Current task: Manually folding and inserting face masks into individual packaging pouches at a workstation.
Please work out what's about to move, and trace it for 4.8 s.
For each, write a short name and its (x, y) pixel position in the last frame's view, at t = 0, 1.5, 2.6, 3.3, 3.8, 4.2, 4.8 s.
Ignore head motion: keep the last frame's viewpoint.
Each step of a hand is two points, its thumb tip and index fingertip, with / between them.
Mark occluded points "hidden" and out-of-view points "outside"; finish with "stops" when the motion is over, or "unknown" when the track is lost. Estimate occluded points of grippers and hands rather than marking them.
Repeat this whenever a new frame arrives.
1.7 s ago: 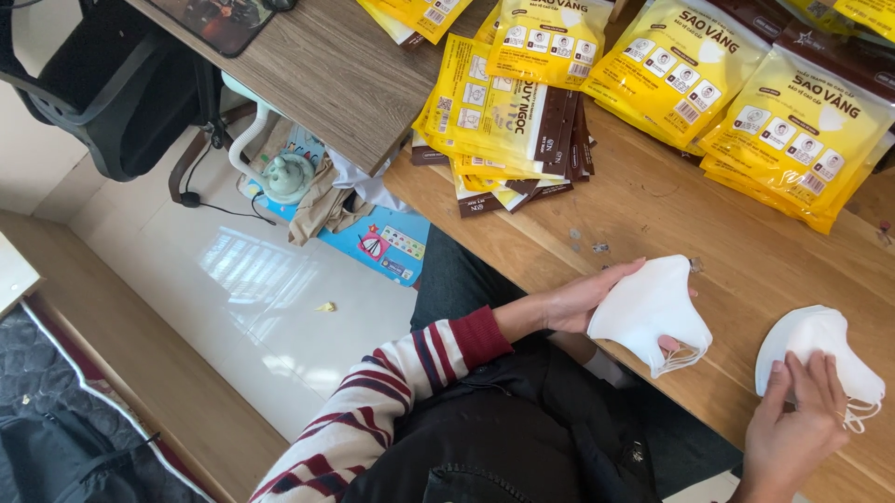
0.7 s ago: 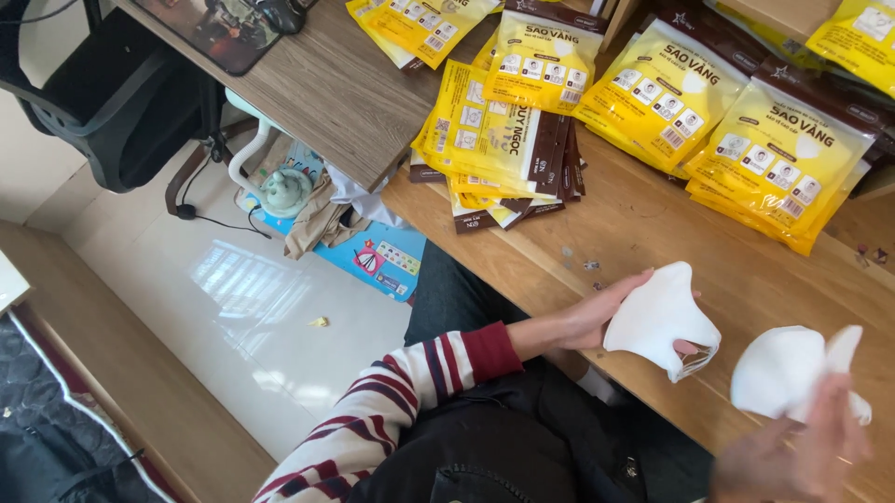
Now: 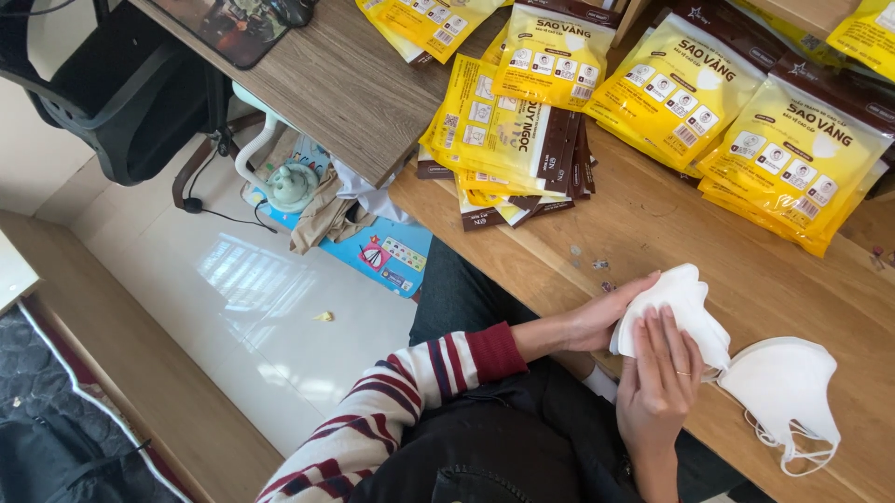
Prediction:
stack of white folded face masks: (646, 305) (656, 316) (668, 317) (653, 320) (654, 325) stops
white folded face mask: (680, 319) (662, 318) (672, 318) (653, 320) (654, 325) stops
right hand: (642, 338)/(635, 320) (660, 349)/(636, 336) (652, 346)/(641, 335) (622, 353)/(667, 326) (627, 353)/(664, 329) (625, 358)/(664, 327) (652, 369)/(709, 333)

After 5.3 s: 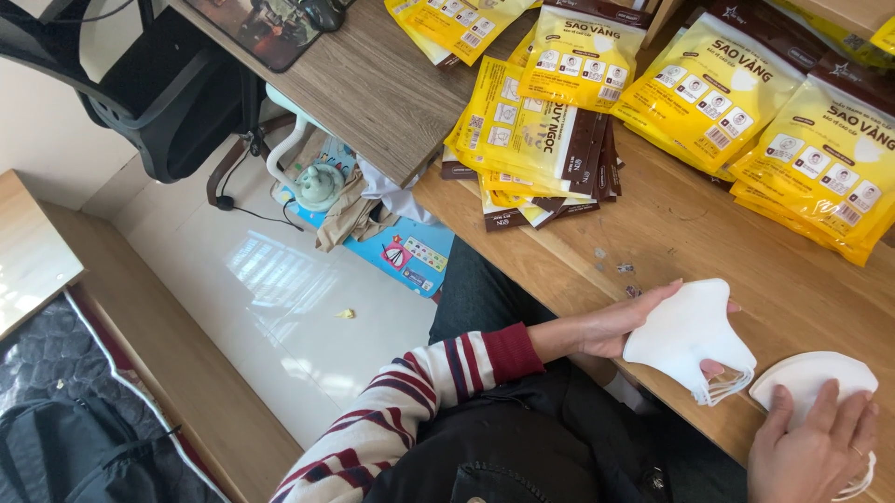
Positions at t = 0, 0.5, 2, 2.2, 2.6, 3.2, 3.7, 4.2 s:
stack of white folded face masks: (685, 335) (684, 334) (686, 336) (685, 336) (685, 335) (663, 328) (663, 321) (688, 328)
white folded face mask: (818, 388) (818, 388) (821, 391) (821, 391) (821, 403) (881, 411) (792, 343) (736, 335)
right hand: (778, 389)/(834, 383) (751, 388)/(793, 376) (789, 407)/(791, 383) (770, 383)/(795, 371) (827, 392)/(832, 376) outside (694, 355)/(704, 328) (648, 349)/(651, 323)

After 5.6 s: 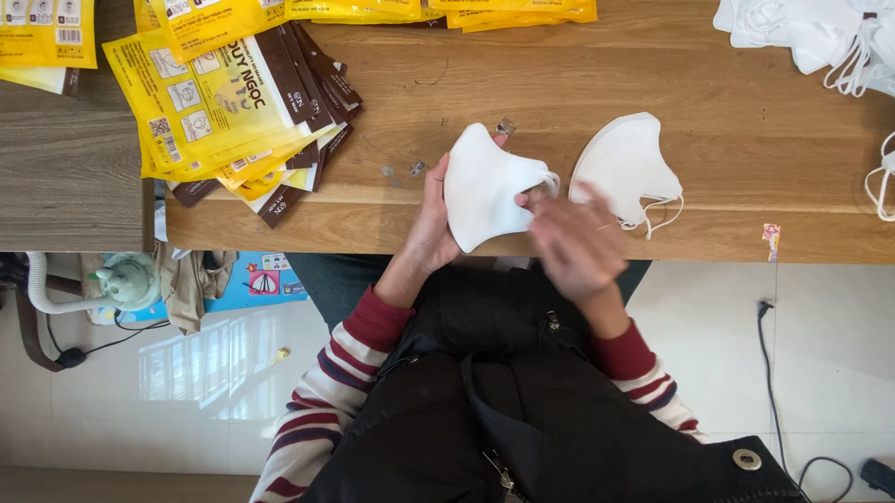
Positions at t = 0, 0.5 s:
right hand: (523, 222)/(531, 222) (578, 198)/(610, 162)

